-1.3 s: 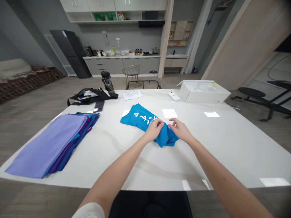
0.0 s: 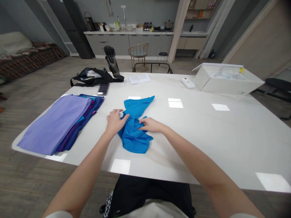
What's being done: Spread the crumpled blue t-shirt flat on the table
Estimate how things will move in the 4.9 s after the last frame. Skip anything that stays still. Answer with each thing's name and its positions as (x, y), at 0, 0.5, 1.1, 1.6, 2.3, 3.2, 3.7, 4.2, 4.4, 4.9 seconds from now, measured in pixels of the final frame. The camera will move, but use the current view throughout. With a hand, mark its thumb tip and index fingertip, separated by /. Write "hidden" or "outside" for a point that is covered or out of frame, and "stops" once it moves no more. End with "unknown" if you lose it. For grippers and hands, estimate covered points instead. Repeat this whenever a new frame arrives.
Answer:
blue t-shirt: (134, 126) (141, 134) (152, 120) (147, 130) (141, 121) (150, 115) (158, 116) (157, 115) (157, 112) (156, 106)
left hand: (128, 115)/(124, 112) (152, 122)/(157, 121) (148, 93)/(148, 90) (150, 109)/(149, 109) (117, 99)/(114, 99) (111, 96)/(111, 97) (138, 94)/(135, 93) (140, 83)/(139, 82) (148, 85)/(147, 83) (162, 117)/(161, 115)
right hand: (138, 130)/(139, 127) (155, 110)/(156, 117) (171, 83)/(170, 81) (158, 109)/(158, 106) (156, 107)/(156, 107) (191, 102)/(192, 105) (180, 97)/(182, 95) (174, 88)/(175, 89) (168, 87)/(169, 85) (167, 116)/(165, 115)

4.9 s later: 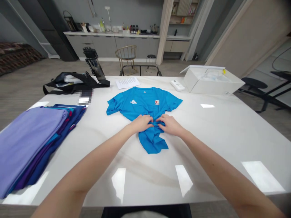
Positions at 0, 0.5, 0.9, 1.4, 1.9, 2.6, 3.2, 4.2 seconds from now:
blue t-shirt: (146, 113) (144, 124) (141, 124) (148, 144) (148, 142) (150, 142) (148, 137) (148, 129)
left hand: (153, 125)/(152, 123) (121, 148)/(126, 142) (129, 160)/(131, 158) (119, 182)/(119, 172) (127, 194)/(125, 188) (128, 151)/(125, 146) (125, 100)/(119, 99) (113, 92)/(110, 92)
right hand: (159, 123)/(157, 122) (155, 146)/(151, 143) (160, 146)/(163, 146) (205, 178)/(215, 183) (210, 181)/(208, 178) (182, 148)/(187, 151) (168, 98)/(172, 98) (178, 91)/(179, 92)

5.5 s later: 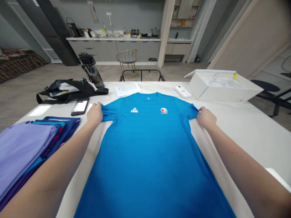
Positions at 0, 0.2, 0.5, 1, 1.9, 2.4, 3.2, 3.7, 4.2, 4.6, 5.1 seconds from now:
blue t-shirt: (150, 150) (151, 153) (151, 155) (150, 155) (143, 160) (153, 163) (153, 163) (156, 176) (157, 172) (156, 171) (156, 170)
left hand: (101, 108)/(101, 105) (107, 107)/(109, 102) (122, 113)/(117, 108) (108, 115)/(110, 113) (107, 120)/(112, 116) (142, 140)/(140, 128) outside/(148, 208) outside outside outside outside
right hand: (200, 113)/(199, 111) (202, 110)/(200, 107) (183, 111)/(189, 108) (177, 110)/(179, 107) (131, 123)/(133, 116) (170, 132)/(171, 123) outside/(183, 202) outside outside outside outside

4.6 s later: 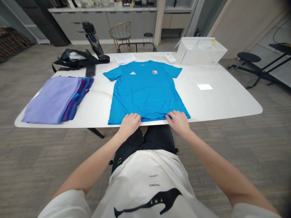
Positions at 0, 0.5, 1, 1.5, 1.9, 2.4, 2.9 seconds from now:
left hand: (140, 118)/(139, 119) (135, 120)/(135, 118) (123, 122)/(127, 117) (113, 124)/(118, 121) (110, 124)/(115, 121) (120, 120)/(121, 119) (126, 113)/(122, 117)
right hand: (167, 116)/(168, 116) (174, 115)/(172, 112) (185, 115)/(184, 112) (192, 118)/(187, 115) (191, 118)/(189, 115) (182, 116)/(181, 116) (177, 108)/(182, 112)

